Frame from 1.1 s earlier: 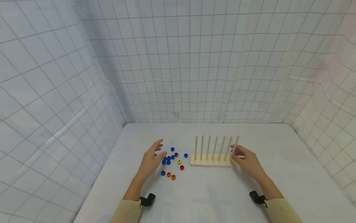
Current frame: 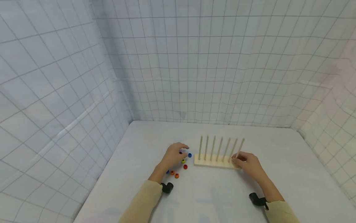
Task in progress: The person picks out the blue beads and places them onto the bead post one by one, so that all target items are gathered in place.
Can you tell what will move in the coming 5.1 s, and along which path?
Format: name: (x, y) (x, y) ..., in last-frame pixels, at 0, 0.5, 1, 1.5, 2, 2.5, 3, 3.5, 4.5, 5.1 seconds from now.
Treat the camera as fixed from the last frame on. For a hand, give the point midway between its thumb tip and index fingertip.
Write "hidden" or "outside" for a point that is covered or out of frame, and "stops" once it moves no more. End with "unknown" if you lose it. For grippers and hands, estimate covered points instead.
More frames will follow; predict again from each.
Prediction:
blue bead: (190, 155) (190, 155) (190, 155) (190, 154) (189, 150) (189, 142) (192, 137) (196, 135) (201, 136) (201, 137)
left hand: (183, 151) (185, 154) (185, 155) (185, 155) (185, 151) (185, 143) (187, 138) (191, 136) (196, 137) (198, 138)

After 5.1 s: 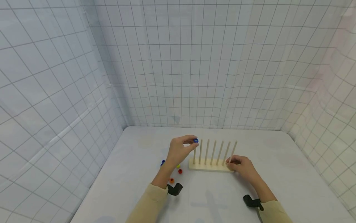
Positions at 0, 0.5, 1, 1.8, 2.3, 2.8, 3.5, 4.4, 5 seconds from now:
blue bead: (196, 141) (196, 142) (195, 143) (196, 144) (196, 146) (195, 147) (196, 147) (196, 149) (195, 152)
left hand: (192, 141) (192, 142) (191, 143) (191, 145) (191, 146) (191, 147) (191, 147) (191, 148) (190, 151)

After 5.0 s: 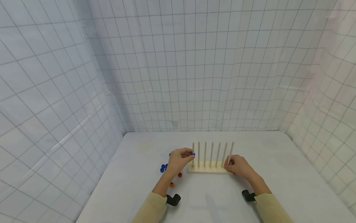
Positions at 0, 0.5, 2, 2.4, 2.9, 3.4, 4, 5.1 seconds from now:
blue bead: (193, 154) (193, 157) (193, 166) stops
left hand: (189, 153) (189, 156) (183, 159) (173, 154) (166, 151) (164, 152) (166, 155) (170, 150)
right hand: (219, 166) (219, 166) (223, 153) (225, 146) stops

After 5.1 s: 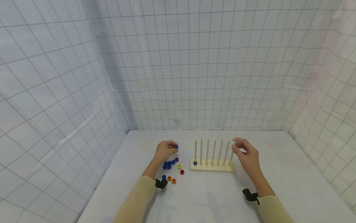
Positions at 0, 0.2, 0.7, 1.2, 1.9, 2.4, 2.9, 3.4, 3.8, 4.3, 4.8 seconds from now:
blue bead: (176, 147) (178, 146) (181, 145) (185, 143) (189, 140) (191, 139) (194, 139) (195, 139) (196, 140) stops
left hand: (172, 148) (174, 146) (177, 145) (181, 144) (185, 141) (187, 140) (189, 139) (191, 140) (192, 140) stops

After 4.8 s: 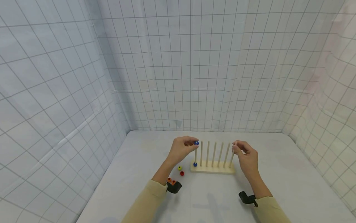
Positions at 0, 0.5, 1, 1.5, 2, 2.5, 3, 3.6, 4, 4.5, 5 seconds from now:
blue bead: (196, 143) (196, 144) (196, 145) (196, 146) (196, 147) (196, 148) (196, 150) (196, 152) (196, 153) (196, 155) (196, 157)
left hand: (193, 143) (193, 144) (192, 145) (192, 146) (192, 147) (192, 148) (192, 150) (192, 152) (191, 154) (191, 155) (191, 157)

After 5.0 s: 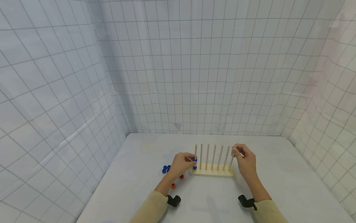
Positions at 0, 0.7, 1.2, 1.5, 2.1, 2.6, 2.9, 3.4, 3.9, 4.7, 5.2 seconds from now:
left hand: (191, 160) (191, 163) (191, 164) (191, 165) (191, 166) (189, 163) (184, 159) (172, 155) (161, 160) (161, 164) (161, 163)

